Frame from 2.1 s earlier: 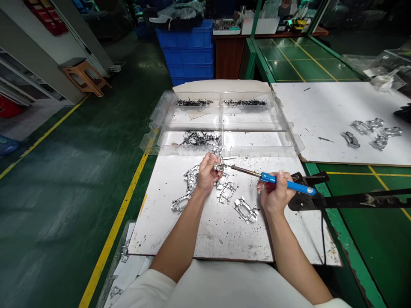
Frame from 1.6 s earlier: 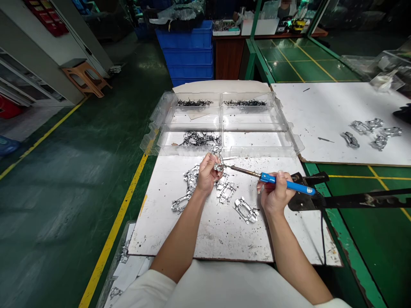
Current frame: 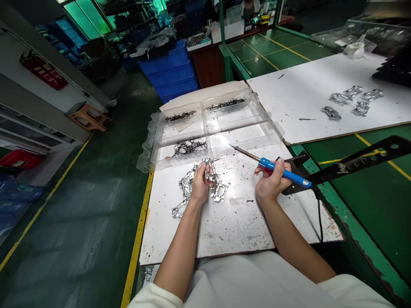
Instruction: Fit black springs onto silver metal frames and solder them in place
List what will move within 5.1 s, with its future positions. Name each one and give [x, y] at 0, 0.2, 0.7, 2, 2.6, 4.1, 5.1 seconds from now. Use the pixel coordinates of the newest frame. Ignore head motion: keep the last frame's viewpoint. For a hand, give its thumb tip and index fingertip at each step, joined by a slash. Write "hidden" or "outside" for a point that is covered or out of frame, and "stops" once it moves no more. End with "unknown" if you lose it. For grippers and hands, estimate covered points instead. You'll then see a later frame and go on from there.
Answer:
blue soldering iron: [274, 168] [272, 168] [263, 170] [259, 170] [259, 170] [253, 171] [251, 171]
silver metal frame: [209, 173] [210, 171] [209, 178] [208, 180] [208, 180] [204, 167] [203, 167]
left hand: [207, 163]/[211, 174] [206, 159]/[210, 172] [207, 165]/[208, 177] [209, 167]/[208, 179] [209, 167]/[207, 178] [196, 162]/[204, 167] [196, 162]/[204, 168]
right hand: [283, 160]/[274, 166] [280, 159]/[271, 166] [270, 161]/[269, 169] [266, 161]/[266, 170] [265, 160]/[267, 169] [261, 162]/[261, 169] [258, 162]/[255, 171]

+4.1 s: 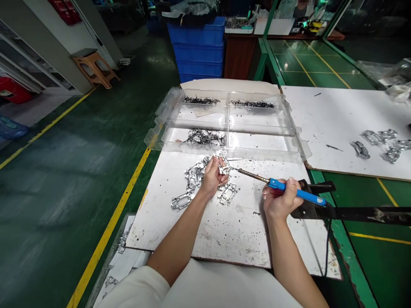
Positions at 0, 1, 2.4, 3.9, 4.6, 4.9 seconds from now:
blue soldering iron: [282, 187] [280, 186] [323, 213] [314, 224] [314, 228] [313, 231]
silver metal frame: [223, 164] [223, 164] [221, 167] [227, 175] hidden hidden
pile of silver metal frames: [199, 175] [199, 175] [199, 175] [199, 175] [199, 175] [206, 172]
left hand: [218, 156]/[221, 164] [218, 156]/[222, 165] [220, 160]/[220, 169] [235, 176]/[226, 181] [208, 170]/[201, 173] [197, 179]/[192, 176]
right hand: [293, 179]/[286, 186] [288, 178]/[279, 186] [335, 209]/[325, 213] [325, 247]/[311, 234] [325, 249]/[314, 236] [269, 217]/[267, 204]

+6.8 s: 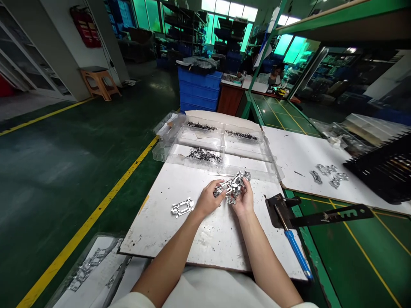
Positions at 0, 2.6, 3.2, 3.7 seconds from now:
pile of silver metal frames: [233, 187] [342, 176] stops
silver metal frame: [182, 208] hidden [238, 213] [235, 207]
right hand: [242, 178]/[239, 178] [375, 180]/[377, 187] [237, 223]/[242, 192] [236, 209]/[235, 195]

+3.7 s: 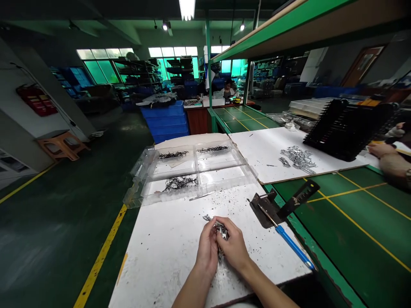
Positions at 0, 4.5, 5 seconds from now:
left hand: [216, 219]/[216, 219] outside outside
right hand: [219, 232]/[213, 217] outside unknown

